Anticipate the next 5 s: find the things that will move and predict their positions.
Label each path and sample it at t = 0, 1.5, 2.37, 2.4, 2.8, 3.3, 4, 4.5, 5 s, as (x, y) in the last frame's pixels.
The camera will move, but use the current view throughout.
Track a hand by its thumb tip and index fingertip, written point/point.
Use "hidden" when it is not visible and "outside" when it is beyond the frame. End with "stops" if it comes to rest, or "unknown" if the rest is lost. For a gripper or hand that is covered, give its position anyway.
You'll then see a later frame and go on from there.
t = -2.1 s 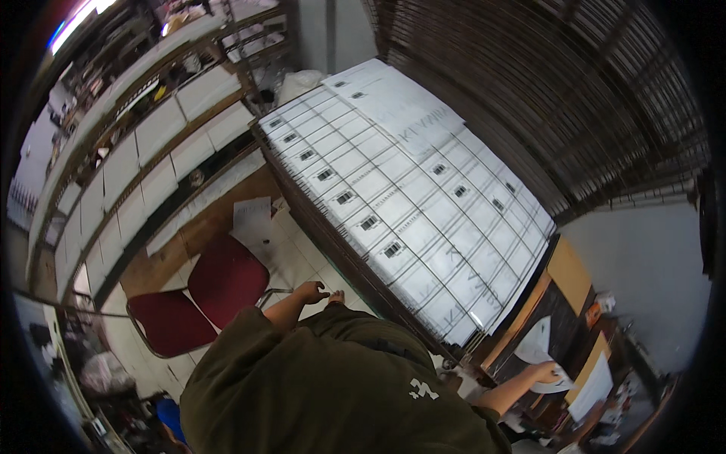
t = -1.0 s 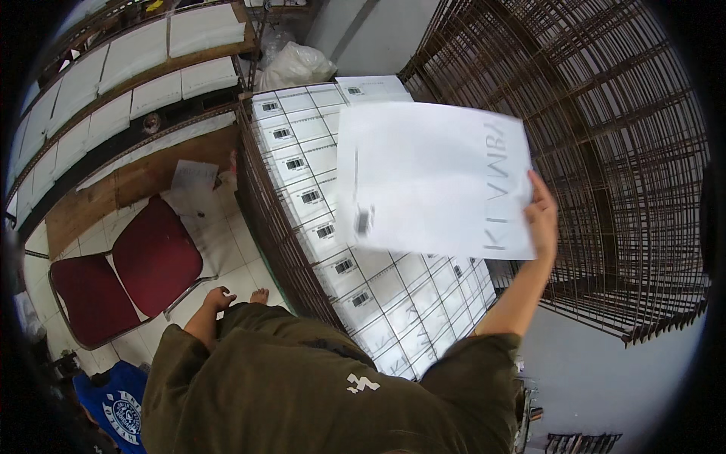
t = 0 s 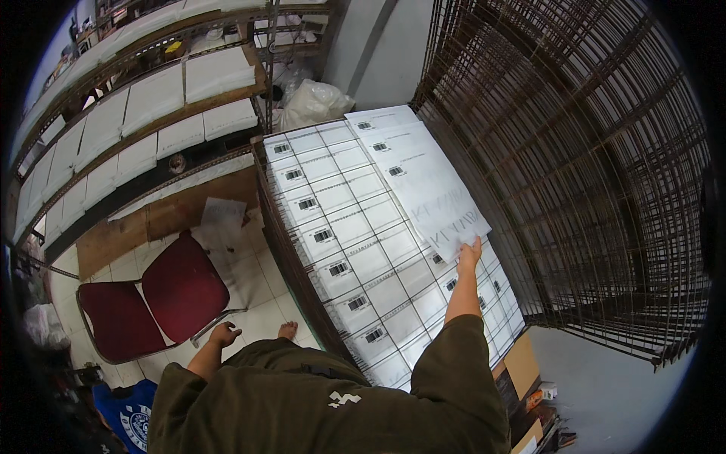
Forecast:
white printed KLAMBY bag: hidden (497, 445) (497, 435) (502, 431) (508, 361) (465, 207) (447, 225) (446, 226) hidden
left hand: (241, 332)/(233, 327) (299, 332)/(299, 321) (300, 351)/(292, 337) (298, 351)/(290, 338) (253, 355)/(244, 348) (258, 346)/(251, 340) (233, 369)/(223, 363) (234, 395)/(223, 390) (235, 408)/(228, 405)
right hand: (462, 247)/(476, 236) outside/(458, 451) (525, 435)/(548, 427) (531, 430)/(553, 418) (532, 351)/(532, 309) (524, 279)/(537, 250) (467, 272)/(479, 263) (469, 265)/(487, 264) (309, 284)/(313, 262)

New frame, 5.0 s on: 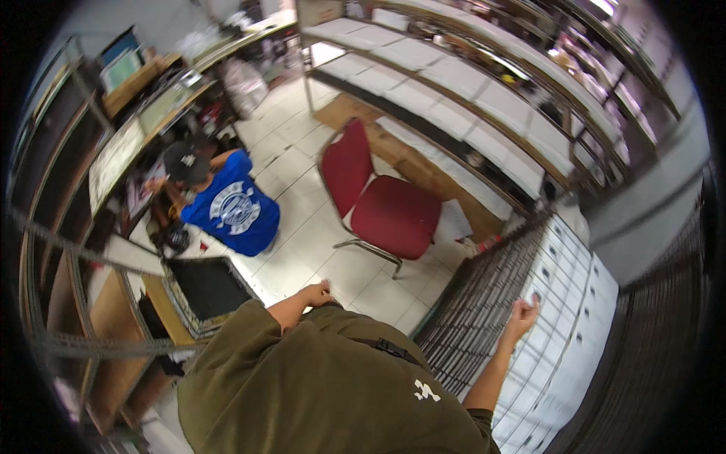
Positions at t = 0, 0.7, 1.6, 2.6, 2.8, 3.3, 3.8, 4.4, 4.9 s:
small black device: hidden hidden (269, 27) (269, 27) (269, 27) (269, 27) (270, 31) (301, 13) (337, 12)
left hand: (336, 300)/(328, 292) (218, 264)/(217, 268) (223, 112)/(226, 113) (243, 84)/(241, 91) (245, 87)/(244, 94) (260, 35)/(261, 35) (266, 34)/(271, 30) (301, 17)/(299, 15) (337, 14)/(338, 13)
right hand: (516, 305)/(530, 299) (309, 200)/(306, 194) (294, 88)/(299, 88) (294, 48)/(295, 52) (286, 50)/(288, 53) (286, 40)/(293, 43) (322, 39)/(329, 42) (343, 31)/(346, 34) (359, 18)/(361, 22)

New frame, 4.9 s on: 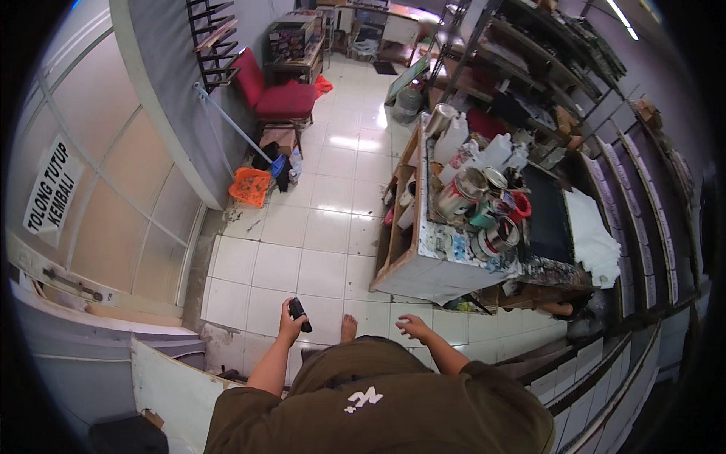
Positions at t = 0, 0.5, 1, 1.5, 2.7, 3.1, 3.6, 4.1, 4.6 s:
small black device: (299, 314) (242, 313) (260, 124) (272, 129) hidden hidden (403, 16) (422, 24) (437, 27)
left hand: (302, 318)/(290, 298) (246, 307)/(241, 304) (268, 131)/(262, 134) (277, 132)/(275, 135) (331, 61)/(330, 65) (351, 44)/(347, 48) (405, 17)/(405, 19) (419, 24)/(419, 26) (434, 26)/(436, 30)
right hand: (395, 325)/(398, 321) (343, 227)/(344, 232) (365, 193)/(368, 197) (391, 84)/(394, 88) (418, 53)/(421, 55) (408, 48)/(410, 52) (416, 27)/(417, 30) (422, 25)/(423, 27) (438, 28)/(440, 31)

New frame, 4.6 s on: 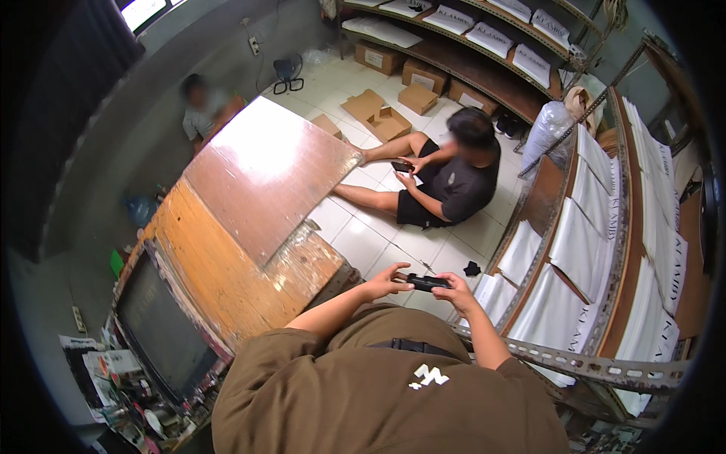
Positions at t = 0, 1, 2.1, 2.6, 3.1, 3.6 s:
small black device: (427, 283) (463, 234) (423, 114) (422, 99) (441, 58) (441, 58)
left hand: (410, 287)/(409, 267) (324, 241)/(303, 230) (326, 245)/(305, 232) (324, 183)/(315, 180) (379, 113)/(378, 114) (380, 115)/(377, 115)
right hand: (437, 290)/(438, 277) (466, 238)/(469, 230) (428, 120)/(433, 111) (427, 103)/(434, 97) (427, 85)/(431, 79) (404, 111)/(397, 111)

